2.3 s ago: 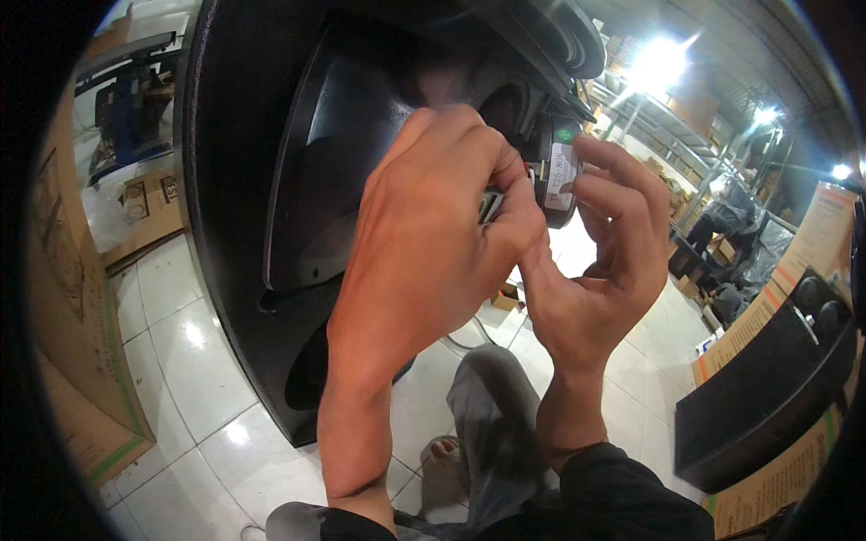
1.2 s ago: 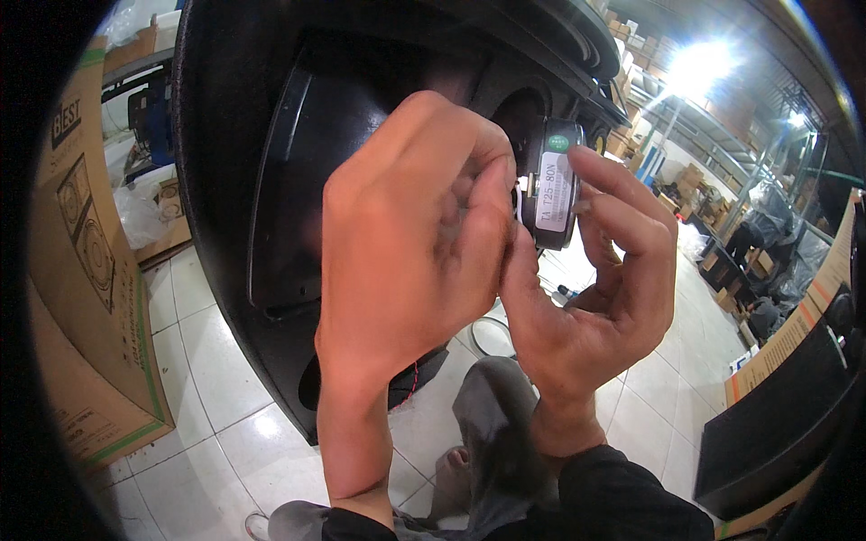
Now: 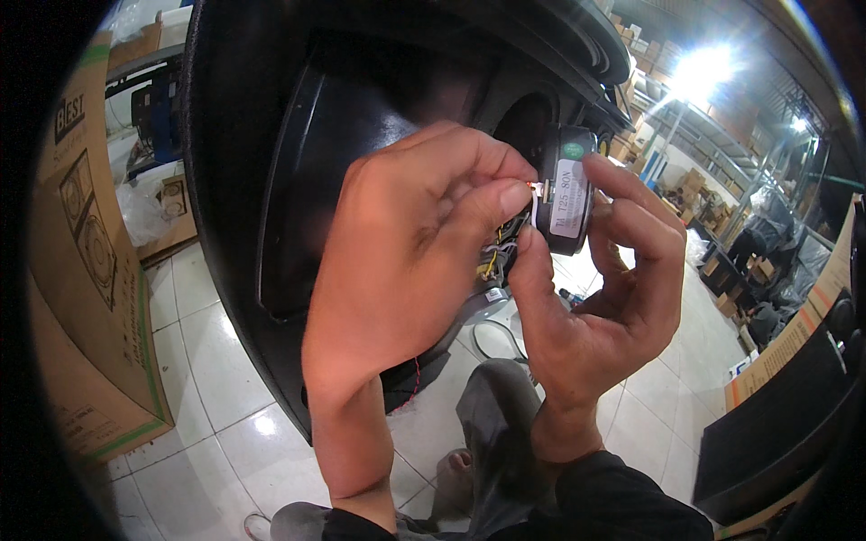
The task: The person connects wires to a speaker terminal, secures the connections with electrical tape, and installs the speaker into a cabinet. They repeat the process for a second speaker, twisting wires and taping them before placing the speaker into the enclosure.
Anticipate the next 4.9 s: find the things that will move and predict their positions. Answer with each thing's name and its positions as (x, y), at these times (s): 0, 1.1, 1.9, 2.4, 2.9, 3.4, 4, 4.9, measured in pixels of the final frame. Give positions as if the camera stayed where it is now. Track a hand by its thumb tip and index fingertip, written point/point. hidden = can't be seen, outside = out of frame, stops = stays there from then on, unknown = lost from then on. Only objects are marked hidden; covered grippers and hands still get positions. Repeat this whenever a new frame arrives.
white and black twisted wire: (533, 210) (528, 207) (543, 203) (540, 210) (536, 212) (510, 255) stops
left hand: (517, 193)/(511, 188) (510, 198)/(512, 176) (507, 179)/(499, 200) (510, 205)/(523, 173) (503, 197)/(521, 163) (149, 493)/(149, 454) outside unknown
right hand: (526, 235)/(595, 207) (531, 234)/(582, 205) (535, 228)/(595, 195) (533, 231)/(595, 198) (531, 232)/(589, 203) (554, 500)/(567, 447) outside (672, 29)/(636, 38)

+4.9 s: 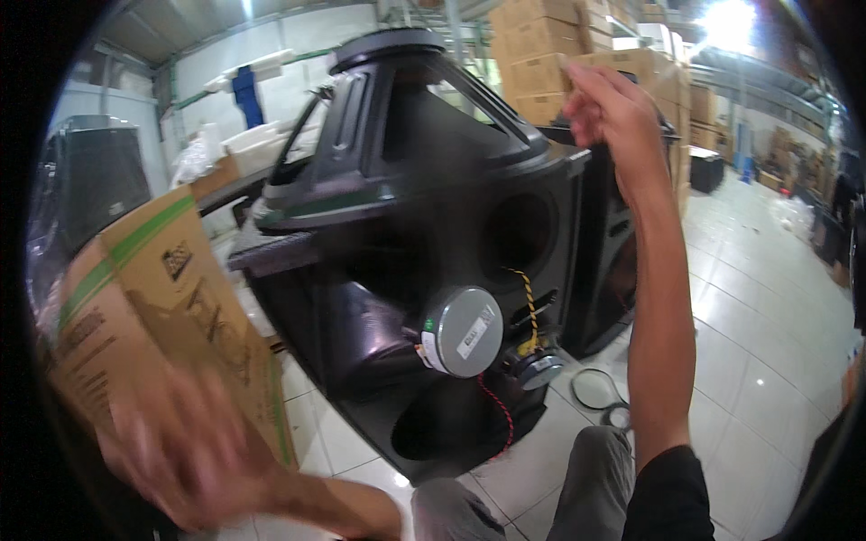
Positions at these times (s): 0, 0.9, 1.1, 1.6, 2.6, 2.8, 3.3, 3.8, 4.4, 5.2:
large black woofer speaker: (399, 135) (398, 145) (410, 141) (556, 234) (577, 460) (538, 476) (523, 487) (499, 471) (503, 465) (493, 476)
left hand: (185, 377)/(179, 357) (297, 135)/(287, 140) (285, 109)/(281, 98) (471, 18)/outside (614, 430)/(645, 404) (569, 456)/(593, 434) (543, 458)/(570, 442) (507, 430)/(535, 420) (495, 423)/(525, 409) (426, 492)/(419, 488)
right hand: (574, 67)/(562, 92) (461, 50)/(485, 88) (500, 29)/(506, 65) (755, 174)/(707, 195) (613, 524)/(601, 512) outside/(556, 531) outside (497, 533)/(496, 529) (472, 529)/(477, 523) (431, 444)/(421, 437)

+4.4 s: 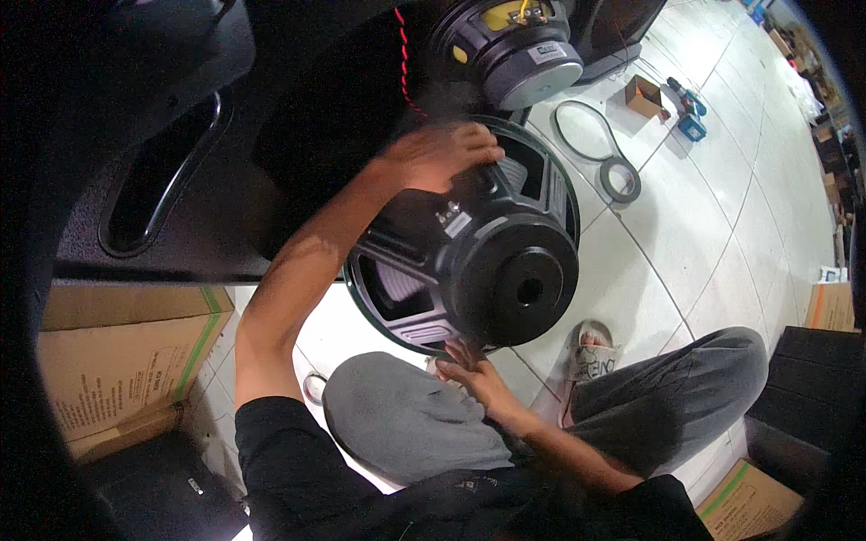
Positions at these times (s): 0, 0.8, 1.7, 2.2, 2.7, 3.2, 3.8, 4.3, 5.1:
left hand: (455, 175)/(502, 151) (373, 299)/(366, 290) (360, 267)/(357, 268) (356, 255)/(355, 253) (356, 246)/(354, 270) (355, 247)/(350, 271) (358, 207)/(355, 206) (368, 172)/(363, 170) (374, 321)/(363, 304)
right hand: (444, 359)/(450, 338) (359, 228)/(342, 220) (360, 217)/(347, 203) (360, 218)/(349, 202) (358, 225)/(352, 202) (367, 165)/(368, 146) (378, 160)/(377, 146) (384, 158)/(389, 133) (379, 159)/(385, 140)

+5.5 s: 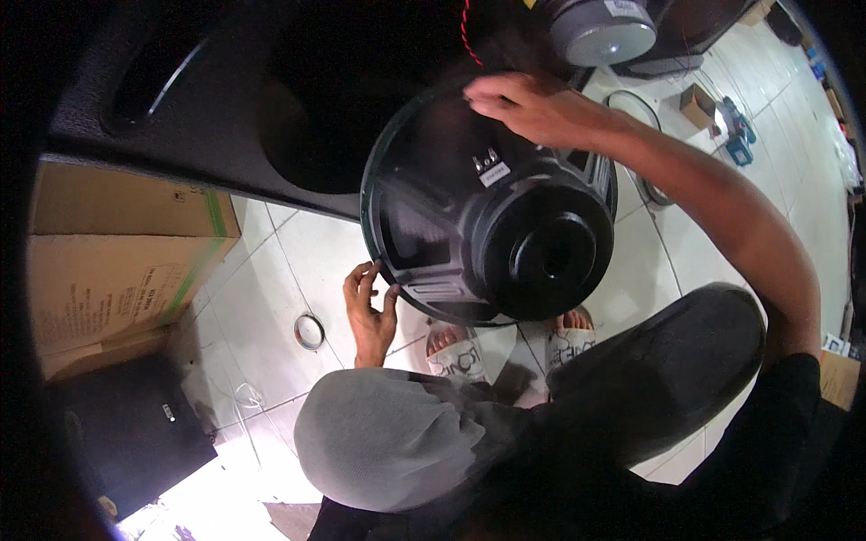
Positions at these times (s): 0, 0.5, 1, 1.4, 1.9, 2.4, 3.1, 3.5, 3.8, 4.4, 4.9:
red and black twisted wire: (467, 30) (462, 16) (469, 79) (376, 73) (371, 142) (363, 159) (352, 160) (383, 158) (367, 162) (369, 177) (334, 154)
left hand: (395, 289)/(380, 261) (448, 102)/(440, 84) (384, 96)/(388, 90) (390, 107)/(374, 80) (416, 225)/(410, 217) (424, 211)/(431, 207) (427, 198)/(440, 190) (399, 199)/(421, 204) (412, 205)/(419, 204) (414, 230)/(417, 232) (363, 237)/(370, 243)
right hand: (477, 106)/(473, 97) (457, 69)/(458, 55) (413, 75)/(400, 44) (410, 95)/(414, 130) (420, 116)/(417, 131) (424, 102)/(421, 113) (404, 130)/(401, 146) (418, 158)/(420, 140) (411, 143)/(411, 159) (408, 173)/(429, 195) (384, 125)/(408, 157)

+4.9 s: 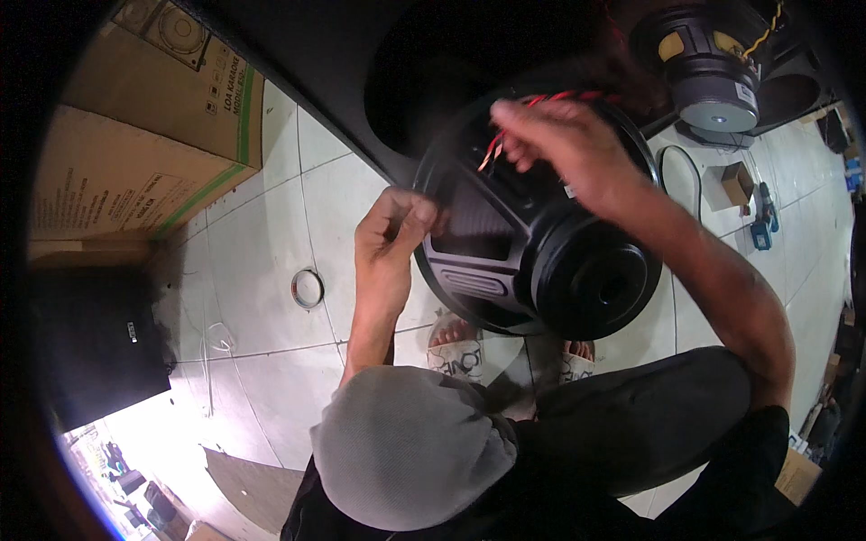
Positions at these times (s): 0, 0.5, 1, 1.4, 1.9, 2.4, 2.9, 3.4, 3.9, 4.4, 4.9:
red and black twisted wire: (525, 104) (504, 142) (514, 121) (510, 134) (488, 173) (526, 106) (536, 146) (538, 155) (540, 138) (542, 142) (543, 145)
left hand: (428, 207)/(433, 215) (456, 191)/(455, 196) (404, 214)/(413, 220) (471, 204)/(466, 201) (423, 252)/(427, 256) (359, 246)/(353, 236) (475, 204)/(469, 191) (460, 195)/(479, 206) (467, 194)/(461, 187) (476, 209)/(472, 197) (474, 194)/(464, 194)
right hand: (504, 99)/(502, 141) (478, 171)/(487, 174) (492, 136)/(506, 160) (468, 162)/(498, 183) (442, 208)/(459, 209) (501, 121)/(484, 146) (510, 174)/(499, 183) (509, 183)/(501, 177) (506, 162)/(507, 161) (509, 167)/(511, 171) (508, 168)/(515, 173)

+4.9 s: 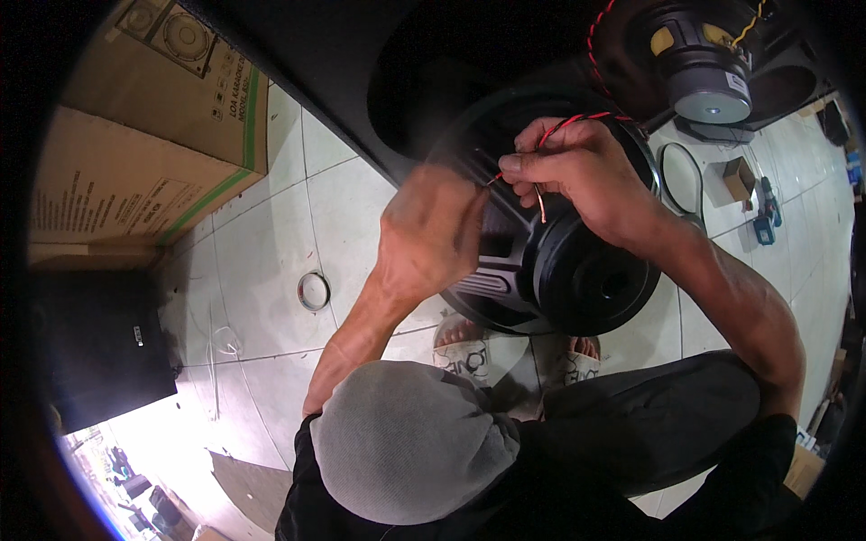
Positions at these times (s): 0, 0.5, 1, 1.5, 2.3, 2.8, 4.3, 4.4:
red and black twisted wire: (541, 142) (541, 139) (546, 121) (549, 119) (562, 106) (561, 108) (604, 125) (605, 126)
left hand: (476, 192)/(466, 192) (476, 184)/(486, 197) (479, 173)/(509, 182) (505, 177)/(488, 166) (488, 160)/(516, 176) (501, 170)/(499, 166) (557, 161)/(552, 160) (558, 161)/(553, 158)
right hand: (507, 165)/(515, 171) (510, 160)/(507, 155) (516, 128)/(516, 142) (509, 124)/(517, 129) (527, 109)/(529, 111) (528, 112)/(528, 112) (586, 146)/(581, 138) (588, 147)/(582, 141)

